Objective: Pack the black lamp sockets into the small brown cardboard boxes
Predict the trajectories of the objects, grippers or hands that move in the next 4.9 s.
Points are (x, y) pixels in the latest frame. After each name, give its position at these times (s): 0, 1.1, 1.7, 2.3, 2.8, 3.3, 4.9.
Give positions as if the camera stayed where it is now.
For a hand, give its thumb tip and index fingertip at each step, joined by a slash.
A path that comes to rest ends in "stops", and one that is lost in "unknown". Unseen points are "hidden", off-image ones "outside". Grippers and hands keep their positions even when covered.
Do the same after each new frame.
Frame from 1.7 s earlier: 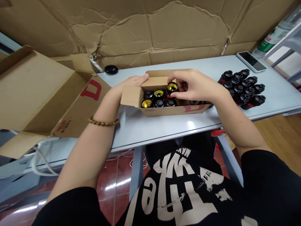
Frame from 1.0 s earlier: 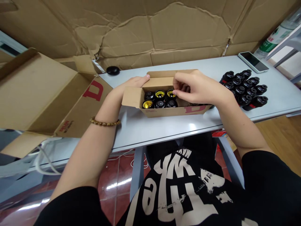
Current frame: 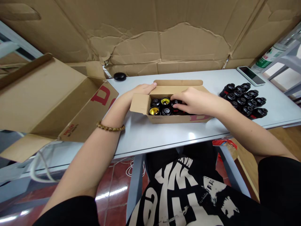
black lamp socket: (178, 104) (194, 95) (178, 112) stops
black lamp socket: (176, 110) (178, 103) stops
black lamp socket: hidden hidden hidden hidden hidden (225, 97) (190, 84)
right hand: (175, 105)/(174, 106) (194, 101)/(191, 91) (189, 113)/(188, 113) (192, 110)/(194, 114) (208, 78)/(207, 84) (223, 102)/(221, 101) (191, 86)/(183, 80)

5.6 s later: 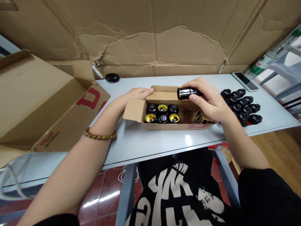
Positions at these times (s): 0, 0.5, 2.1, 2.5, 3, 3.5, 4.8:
black lamp socket: (189, 94) (190, 96) (186, 118) stops
black lamp socket: hidden hidden hidden (221, 98) (200, 94) (190, 94) (214, 88)
left hand: (156, 89)/(154, 97) (156, 89)/(154, 97) (156, 93)/(153, 99) (154, 91)/(154, 90) (150, 89)/(148, 82) (147, 85)/(144, 79) (155, 87)/(150, 92)
right hand: (190, 98)/(180, 89) (188, 103)/(182, 92) (220, 117)/(216, 111) (220, 100)/(215, 98) (191, 106)/(194, 94) (184, 105)/(185, 94) (204, 96)/(214, 94)

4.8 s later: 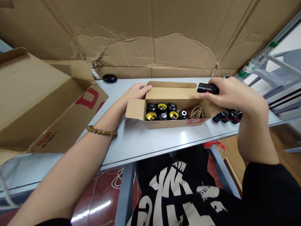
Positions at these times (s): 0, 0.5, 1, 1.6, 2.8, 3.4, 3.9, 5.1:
black lamp socket: (208, 89) (197, 93) (196, 93) (200, 93) (186, 104) (183, 106) stops
black lamp socket: (219, 117) (219, 117) (219, 117) (219, 117) (219, 117) (219, 117) (217, 119) (200, 99)
right hand: (200, 96)/(208, 94) (192, 100)/(196, 93) (188, 101)/(193, 95) (190, 100)/(193, 95) (184, 109)/(179, 103) (219, 89)/(213, 93) (217, 122)/(212, 118) (195, 101)/(189, 98)

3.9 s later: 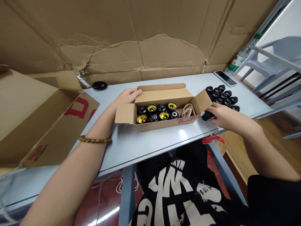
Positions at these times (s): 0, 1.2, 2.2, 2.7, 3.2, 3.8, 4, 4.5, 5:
black lamp socket: (208, 115) (185, 97) (186, 97) (187, 98) (186, 99) (181, 103) (182, 103) (184, 104) (184, 104)
right hand: (209, 118)/(205, 114) (182, 100)/(177, 97) (183, 101)/(180, 97) (184, 102)/(180, 98) (185, 104)/(182, 97) (179, 107)/(179, 103) (179, 106)/(180, 103) (181, 106)/(179, 105) (185, 105)/(180, 108)

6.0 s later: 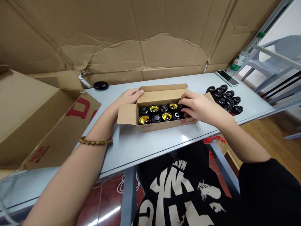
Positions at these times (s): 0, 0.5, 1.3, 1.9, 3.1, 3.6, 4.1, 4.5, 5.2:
small brown cardboard box: (166, 112) (166, 111) (168, 114) (167, 112) (158, 79) (158, 80) (157, 76) stops
small brown cardboard box: (43, 124) (43, 124) (43, 124) (43, 124) (43, 124) (43, 124) (42, 123) (171, 112) (185, 82)
black lamp socket: hidden hidden hidden hidden (184, 80) (181, 83) (186, 77) (196, 71) (189, 94)
left hand: (147, 91)/(142, 98) (130, 106)/(127, 108) (145, 114)/(146, 105) (154, 123)/(158, 109) (146, 83)/(152, 77) (136, 86)/(139, 82) (96, 118)/(95, 119) (175, 127)/(176, 129) (155, 104)/(159, 106)
right hand: (183, 108)/(180, 109) (209, 89)/(202, 89) (191, 111)/(191, 87) (187, 119)/(180, 108) (181, 85)/(178, 75) (177, 85)/(175, 77) (182, 79)/(178, 70) (195, 76)/(187, 60) (188, 103)/(178, 85)

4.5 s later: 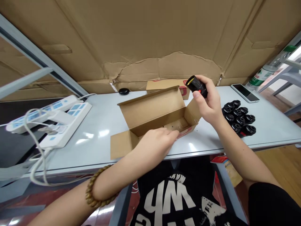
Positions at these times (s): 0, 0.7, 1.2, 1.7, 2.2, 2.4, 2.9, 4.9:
small brown cardboard box: (159, 122) (169, 112) (168, 108) (170, 107) (171, 109) (173, 109) (173, 110) (176, 110)
black lamp socket: (197, 87) (184, 107) (179, 107) (182, 110) (172, 109) (168, 116) (158, 119) (160, 113)
left hand: (173, 137)/(174, 139) (158, 113)/(161, 115) (156, 104)/(158, 103) (155, 105)/(157, 105) (156, 107)/(159, 106) (156, 107)/(159, 107) (156, 105)/(159, 105) (159, 114)/(154, 119)
right hand: (193, 92)/(190, 77) (184, 116)/(173, 99) (180, 115)/(170, 102) (180, 119)/(171, 102) (171, 115)/(164, 106) (169, 120)/(164, 115) (162, 122)/(156, 113) (190, 113)/(183, 98)

